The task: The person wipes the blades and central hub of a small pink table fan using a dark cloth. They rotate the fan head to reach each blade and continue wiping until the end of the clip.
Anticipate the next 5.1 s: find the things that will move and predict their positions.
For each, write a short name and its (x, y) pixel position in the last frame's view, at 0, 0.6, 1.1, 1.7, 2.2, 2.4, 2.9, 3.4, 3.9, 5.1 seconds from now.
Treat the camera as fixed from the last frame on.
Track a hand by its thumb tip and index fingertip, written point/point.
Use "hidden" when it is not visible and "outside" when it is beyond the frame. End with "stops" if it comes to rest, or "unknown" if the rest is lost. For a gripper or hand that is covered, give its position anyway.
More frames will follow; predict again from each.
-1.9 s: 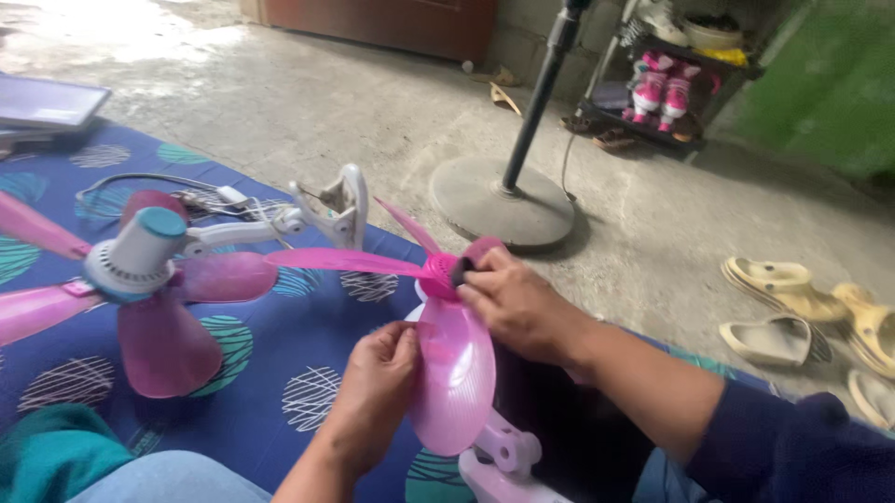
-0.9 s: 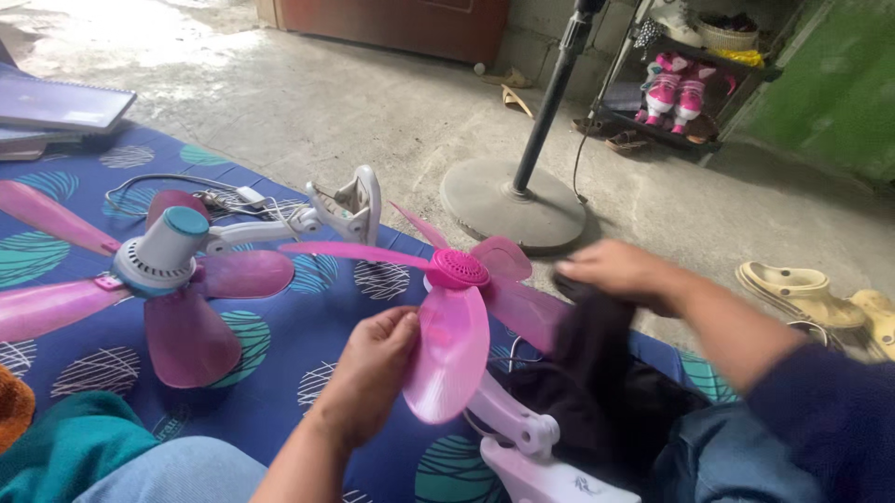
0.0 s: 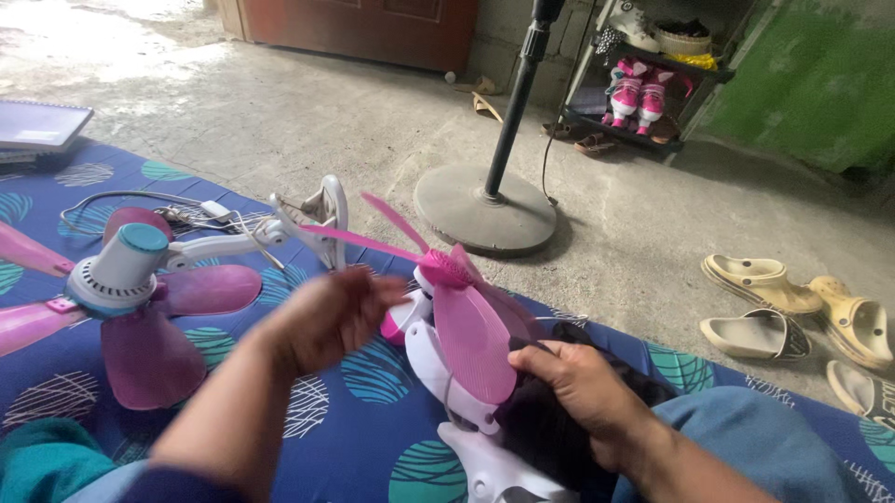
small pink clip fan with pink hub: (450, 300) (446, 302) (428, 298) (428, 300) (439, 299) stops
dark cloth: (566, 412) (658, 361) (549, 414) (548, 432) (552, 447) (555, 462) (561, 467) (555, 460) (554, 441) (547, 452)
left hand: (364, 274)/(394, 285) (434, 337)/(435, 358) (427, 333)/(429, 351) (417, 337)/(421, 354) (421, 338)/(445, 356) (425, 341)/(444, 364) (432, 343)/(445, 371) (424, 335)/(427, 351) (422, 329)/(430, 349) (424, 334)/(440, 359)
right hand: (513, 355)/(495, 364) (631, 223)/(625, 224) (443, 313)/(442, 306) (449, 348)/(440, 339) (461, 378)/(448, 368) (457, 398)/(440, 385) (474, 389)/(460, 377) (476, 366)/(467, 348) (479, 324)/(483, 327) (494, 366)/(481, 353)

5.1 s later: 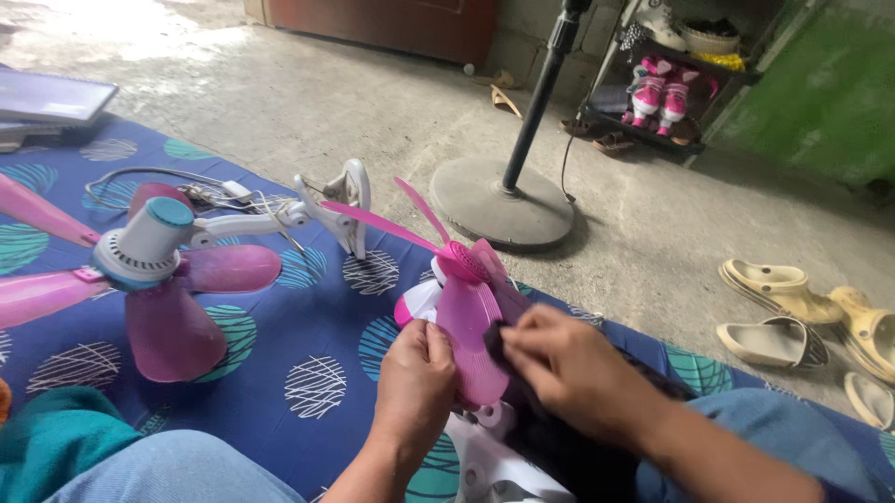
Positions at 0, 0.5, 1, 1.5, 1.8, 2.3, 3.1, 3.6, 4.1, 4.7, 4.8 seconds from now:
small pink clip fan with pink hub: (461, 293) (462, 297) (461, 293) (450, 286) (459, 292) (455, 288) (401, 224) (454, 269) (458, 280) stops
dark cloth: (566, 447) (569, 454) (573, 446) (565, 428) (567, 462) (566, 452) (493, 356) (490, 388) (475, 395) (477, 404) (510, 410)
left hand: (443, 323)/(458, 349) (441, 326)/(454, 349) (446, 323)/(459, 349) (438, 323)/(455, 347) (437, 326)/(452, 352) (435, 322)/(459, 342) (455, 335)/(460, 325) (461, 325)/(477, 326) (436, 323)/(455, 327) (434, 318)/(457, 331) (436, 324)/(449, 345)
right hand: (515, 358)/(500, 345) (508, 372)/(493, 356) (499, 333)/(493, 328) (467, 324)/(462, 320) (492, 391)/(475, 373) (475, 360)/(465, 342) (439, 311)/(444, 263) (495, 374)/(483, 312) (486, 420)/(465, 350) (513, 420)/(487, 353) (567, 413)/(529, 355)

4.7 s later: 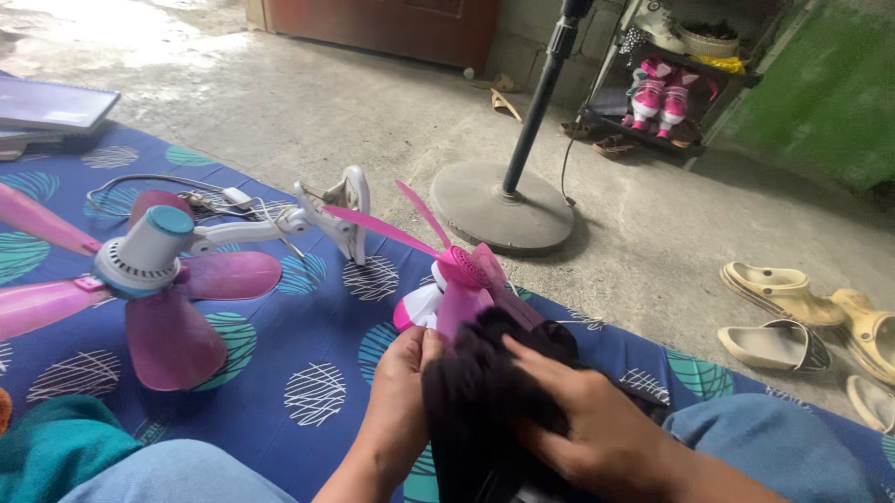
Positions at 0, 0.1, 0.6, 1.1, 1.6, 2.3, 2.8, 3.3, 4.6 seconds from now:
small pink clip fan with pink hub: (461, 291) (464, 296) (442, 296) (509, 252) (486, 266) (473, 321) (466, 313) (463, 311) (473, 275)
dark cloth: (482, 412) (515, 419) (565, 372) (577, 373) (551, 393) (544, 383) (540, 379) (540, 391) (465, 374)
left hand: (441, 326)/(463, 339) (443, 332)/(455, 353) (376, 303)/(398, 320) (402, 296)/(427, 305) (494, 312)/(502, 327) (465, 301)/(487, 315) (454, 305)/(477, 318) (450, 308)/(473, 327) (428, 306)/(454, 308)
right hand: (518, 428)/(492, 361) (571, 423)/(534, 364) (543, 292)/(529, 298) (588, 294)/(584, 329) (531, 349)/(525, 342) (494, 308)/(491, 292) (505, 315)/(517, 323) (493, 318)/(513, 305) (472, 421)/(444, 355)

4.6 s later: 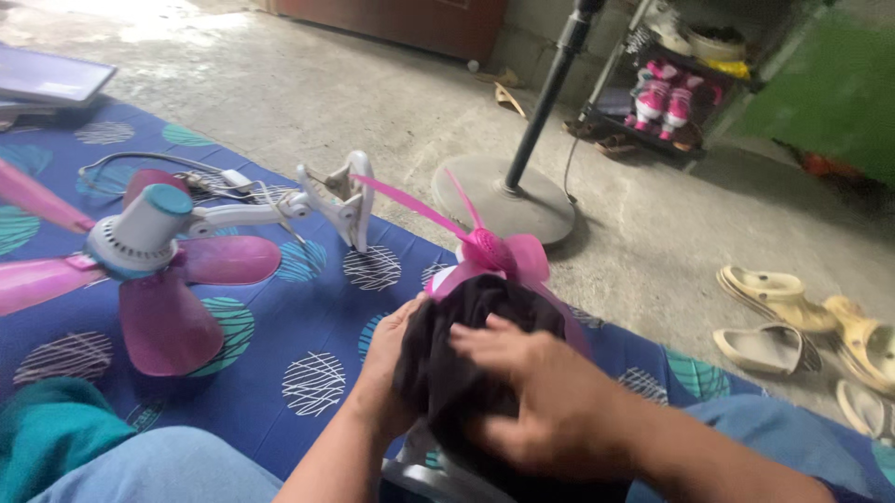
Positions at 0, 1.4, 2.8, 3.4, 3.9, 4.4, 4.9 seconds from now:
small pink clip fan with pink hub: (475, 265) (471, 324) (465, 340) (460, 345) (487, 272) (482, 274) (484, 281)
dark cloth: (468, 370) (533, 368) (531, 374) (517, 380) (488, 351) (472, 364) (484, 387)
left hand: (427, 297)/(454, 300) (462, 303)/(480, 316) (452, 305)/(476, 321) (446, 304)/(469, 321) (455, 310)/(471, 314) (445, 321)/(463, 318) (459, 306)/(474, 315)
right hand: (477, 420)/(447, 350) (491, 292)/(506, 295) (472, 298)/(478, 311) (483, 319)/(490, 319) (470, 415)/(462, 375) (458, 407)/(459, 340) (492, 421)/(476, 356)

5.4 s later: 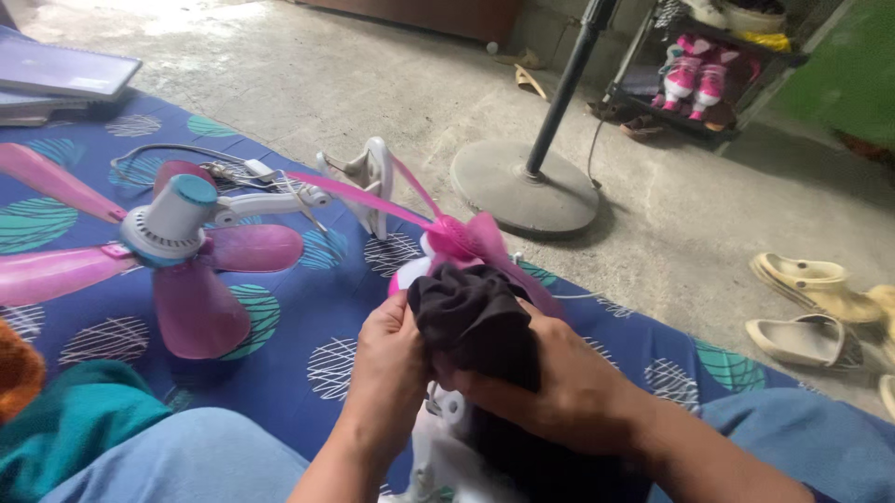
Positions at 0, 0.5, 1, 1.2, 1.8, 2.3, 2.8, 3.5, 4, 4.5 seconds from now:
small pink clip fan with pink hub: (450, 251) (431, 260) (422, 276) (433, 278) (447, 285) (445, 290) (427, 279) (441, 291) (434, 300) (434, 297)
dark cloth: (482, 335) (468, 344) (459, 364) (467, 378) (483, 392) (473, 381) (489, 384) (483, 366) (519, 355) (518, 357)
left hand: (431, 293)/(458, 307) (415, 308)/(446, 324) (406, 319)/(438, 325) (412, 318)/(441, 324) (420, 332)/(440, 333) (418, 334)/(439, 336) (421, 341)/(442, 333) (411, 339)/(433, 339) (415, 329)/(438, 336) (409, 334)/(433, 338)
right hand: (461, 390)/(449, 344) (446, 390)/(442, 360) (456, 429)/(437, 375) (472, 453)/(438, 385) (501, 424)/(474, 373) (501, 426)/(480, 351) (473, 354)/(464, 348) (504, 402)/(504, 393) (445, 253)/(448, 293) (454, 245)/(454, 261)

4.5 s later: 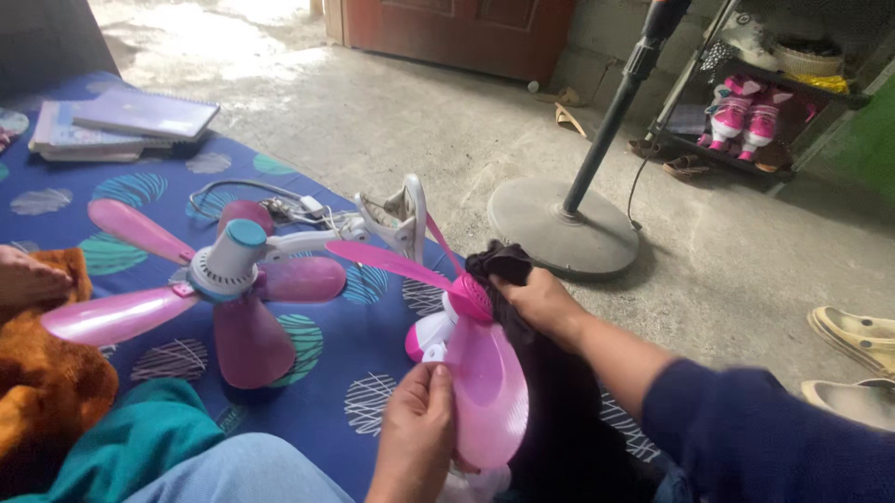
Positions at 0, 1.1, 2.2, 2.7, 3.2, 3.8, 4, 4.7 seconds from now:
small pink clip fan with pink hub: (470, 328) (510, 310) (503, 249) (480, 275) (485, 284) (492, 267) (494, 277) (498, 296)
dark cloth: (552, 391) (595, 411) (607, 353) (613, 333) (551, 369) (557, 362) (560, 368) (558, 372)
left hand: (445, 364)/(467, 368) (463, 331)/(482, 344) (519, 282)/(480, 248) (502, 284)/(463, 288) (511, 298)/(466, 302) (526, 276)/(497, 247) (534, 289)/(509, 251) (531, 310)/(504, 273)
right hand: (490, 277)/(490, 291) (555, 332)/(528, 344) (671, 274)/(621, 280) (665, 228)/(651, 187) (528, 313)/(526, 273) (525, 310)/(528, 271) (545, 298)/(550, 275) (542, 300)/(539, 264)

